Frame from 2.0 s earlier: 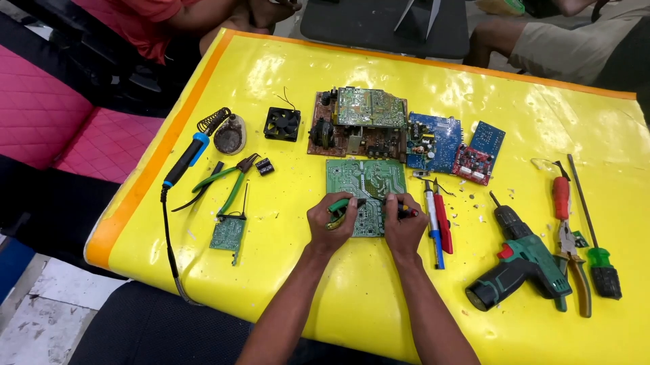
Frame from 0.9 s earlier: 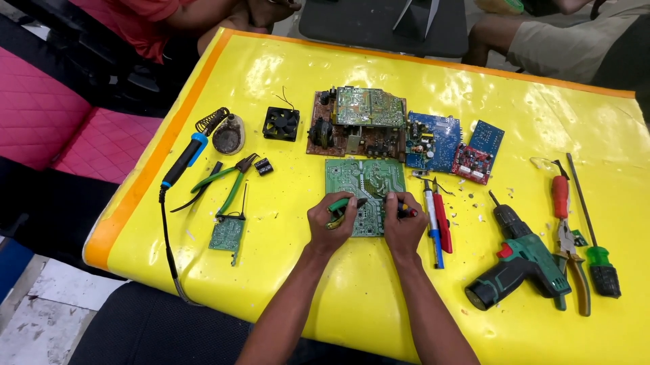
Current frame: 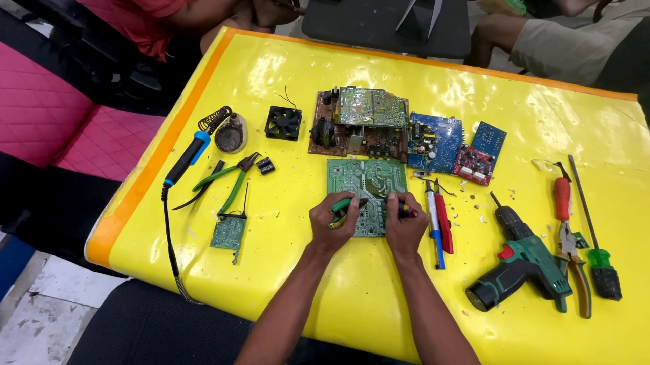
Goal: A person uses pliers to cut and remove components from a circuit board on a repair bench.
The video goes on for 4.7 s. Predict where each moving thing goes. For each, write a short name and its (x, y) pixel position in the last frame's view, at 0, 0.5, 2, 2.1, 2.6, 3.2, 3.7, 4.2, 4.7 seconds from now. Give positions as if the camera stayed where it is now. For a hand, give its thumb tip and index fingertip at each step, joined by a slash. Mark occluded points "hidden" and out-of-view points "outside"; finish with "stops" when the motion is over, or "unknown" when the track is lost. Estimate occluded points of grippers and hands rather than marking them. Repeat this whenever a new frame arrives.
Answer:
small red-capped screwdriver: (401, 208) (400, 207) (389, 205) (387, 204) (380, 203) (381, 205) (381, 204) (387, 203) (390, 203)
left hand: (356, 199)/(356, 196) (356, 198)/(355, 196) (346, 193)/(345, 190) stops
right hand: (392, 193)/(386, 201) (391, 195)/(384, 202) (379, 197)/(380, 192) (376, 198)/(378, 192) (369, 200)/(370, 189) (372, 201)/(369, 189) (371, 198)/(370, 186) (375, 197)/(374, 189) (379, 198)/(379, 190)

